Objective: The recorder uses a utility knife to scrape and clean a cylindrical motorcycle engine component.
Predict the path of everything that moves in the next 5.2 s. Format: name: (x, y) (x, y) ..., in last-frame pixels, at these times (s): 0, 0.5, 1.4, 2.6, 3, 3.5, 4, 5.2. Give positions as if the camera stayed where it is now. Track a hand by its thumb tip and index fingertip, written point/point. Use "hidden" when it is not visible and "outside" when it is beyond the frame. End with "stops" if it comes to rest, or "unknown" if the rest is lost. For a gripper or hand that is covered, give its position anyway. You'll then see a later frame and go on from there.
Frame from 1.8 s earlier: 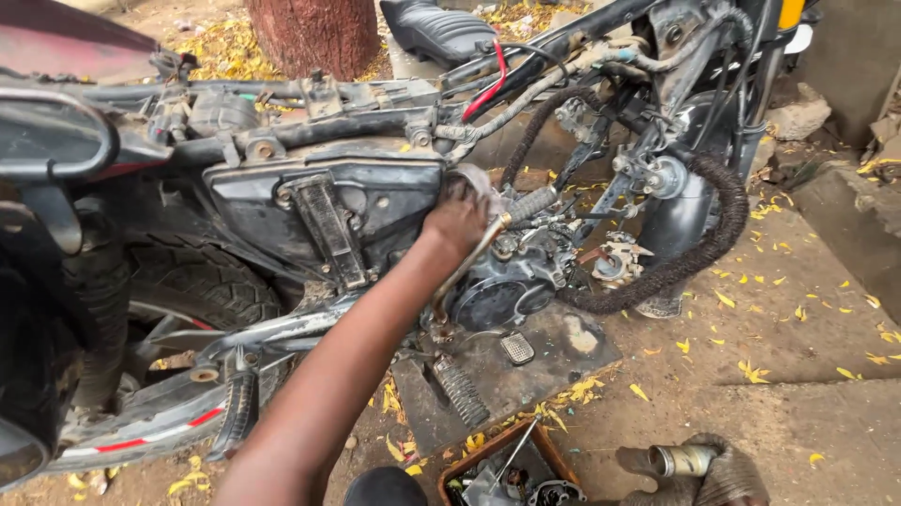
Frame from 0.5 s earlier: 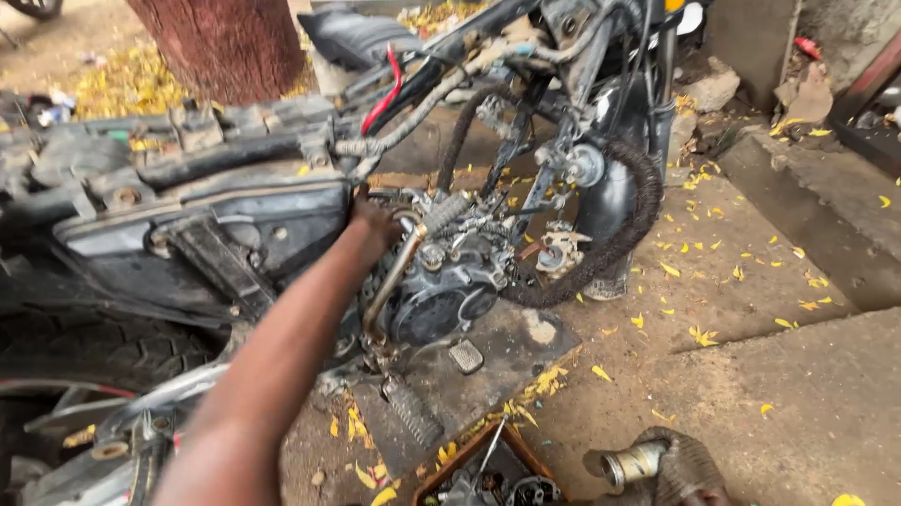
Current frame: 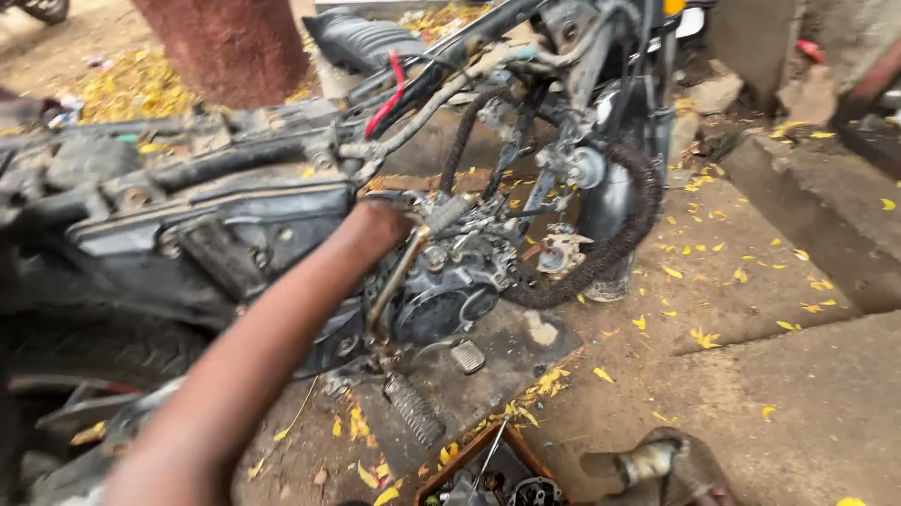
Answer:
cylindrical metal engine part: hidden (600, 490) (561, 474) outside outside outside (563, 500) outside
left hand: (395, 238)/(394, 241) (569, 480)/(558, 444) (545, 461)/(550, 446) (568, 496)/(558, 485) (555, 487)/(551, 472) (558, 505)/(553, 489) (555, 488)/(553, 472) (572, 499)/(572, 474)

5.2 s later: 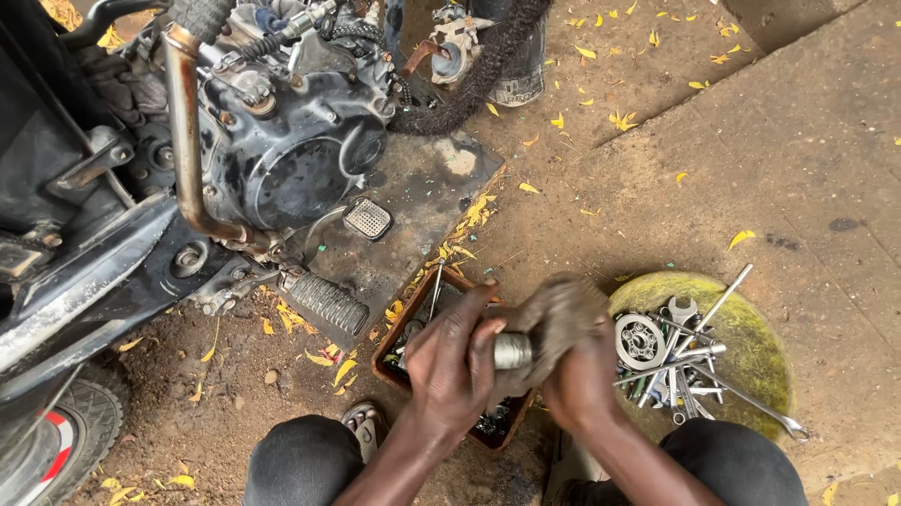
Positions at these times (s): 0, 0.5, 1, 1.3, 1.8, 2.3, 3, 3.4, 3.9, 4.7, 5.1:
cylindrical metal engine part: (504, 351) (472, 327) (483, 334) (485, 339) (502, 339) (492, 326) (485, 325) (499, 333) (460, 312) (485, 331) (487, 341)
brown cleaning rag: (552, 326) (549, 317) (541, 342) (543, 344) (547, 315) (554, 300) (549, 337) (556, 315) (559, 292) (547, 340) (548, 340)
left hand: (491, 312)/(486, 287) (442, 286)/(433, 258) (454, 295)/(446, 268) (461, 300)/(451, 267) (506, 317)/(496, 289) (479, 310)/(467, 286) (458, 278)/(475, 277) (467, 289)/(469, 258) (421, 278)/(418, 244) (457, 305)/(472, 307) (466, 319)/(473, 315)
right hand: (557, 299)/(542, 300) (563, 317)/(547, 309) (512, 367)/(519, 332) (519, 370)/(526, 333) (534, 313)/(523, 311) (599, 290)/(565, 282) (516, 355)/(527, 328) (530, 301)/(526, 297) (583, 292)/(572, 274) (502, 358)/(521, 309) (507, 366)/(517, 306)

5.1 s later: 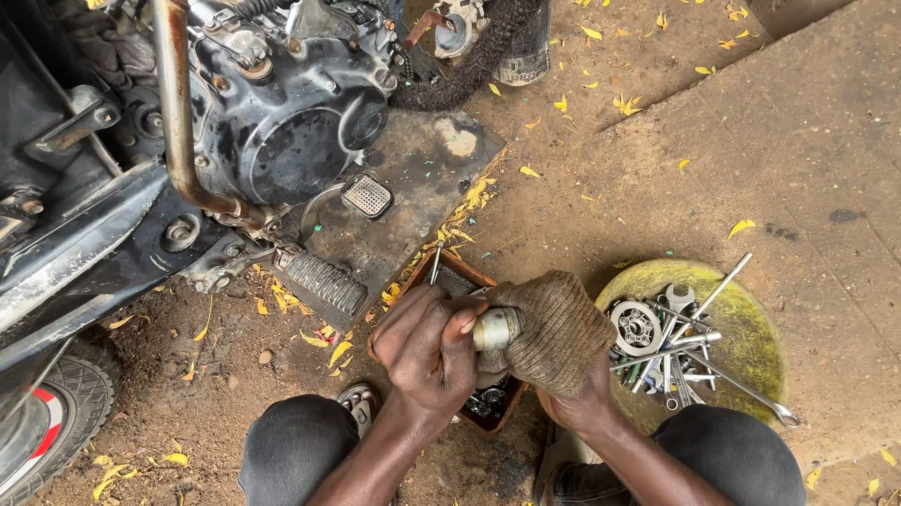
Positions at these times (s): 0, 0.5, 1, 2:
cylindrical metal engine part: (491, 329) (503, 337) (492, 324) (436, 273)
brown cleaning rag: (553, 330) (551, 320) (567, 301) (519, 278)
left hand: (471, 305)/(477, 302) (482, 329)/(484, 318) (462, 300)/(480, 293) (394, 233)/(432, 213)
right hand: (511, 356)/(522, 295) (527, 305)/(523, 306) (573, 282)/(558, 267) (530, 258)/(518, 251)

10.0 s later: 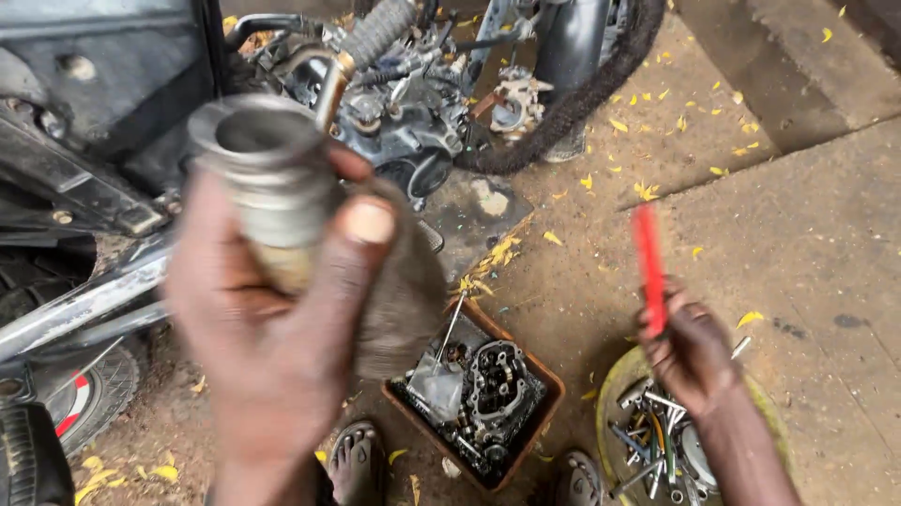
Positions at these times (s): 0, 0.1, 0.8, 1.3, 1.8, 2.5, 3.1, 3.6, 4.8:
cylindrical metal engine part: (275, 190) (335, 212) (368, 223) hidden hidden (474, 307) (522, 374) (546, 379) (545, 380)
brown cleaning rag: (394, 288) (434, 290) (442, 299) hidden hidden hidden hidden (437, 355) (445, 350)
red utility knife: (649, 274) (597, 295) (491, 364) hidden hidden (568, 332) (598, 386) (604, 389) (579, 392)
left hand: (372, 209)/(337, 181) (408, 221)/(386, 197) (421, 232)/(421, 216) unknown
right hand: (668, 299)/(652, 288) (615, 322)/(598, 296) (482, 362)/(489, 336) unknown

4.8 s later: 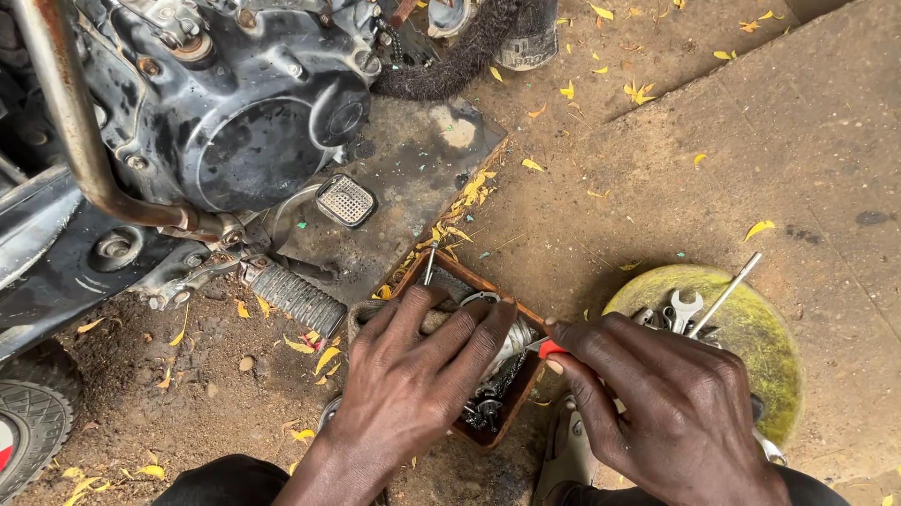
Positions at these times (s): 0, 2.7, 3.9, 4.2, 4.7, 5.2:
cylindrical metal engine part: (511, 344) (444, 251) (493, 316) (490, 324) (487, 338) (490, 343)
brown cleaning rag: (366, 320) hidden (502, 408) (498, 418) (483, 438) (484, 440)
red utility knife: (560, 351) hidden (581, 330) (573, 335) (556, 343) (558, 346)
left hand: (480, 359)/(504, 304) (467, 282)/(457, 217) (499, 337)/(505, 277) (497, 344)/(500, 284) (495, 354)/(495, 297) (495, 358)/(499, 301)
right hand: (567, 363)/(570, 338) outside/(762, 302) (562, 334)/(594, 306) (557, 345)/(588, 317) (560, 358)/(576, 332) (568, 357)/(581, 337)

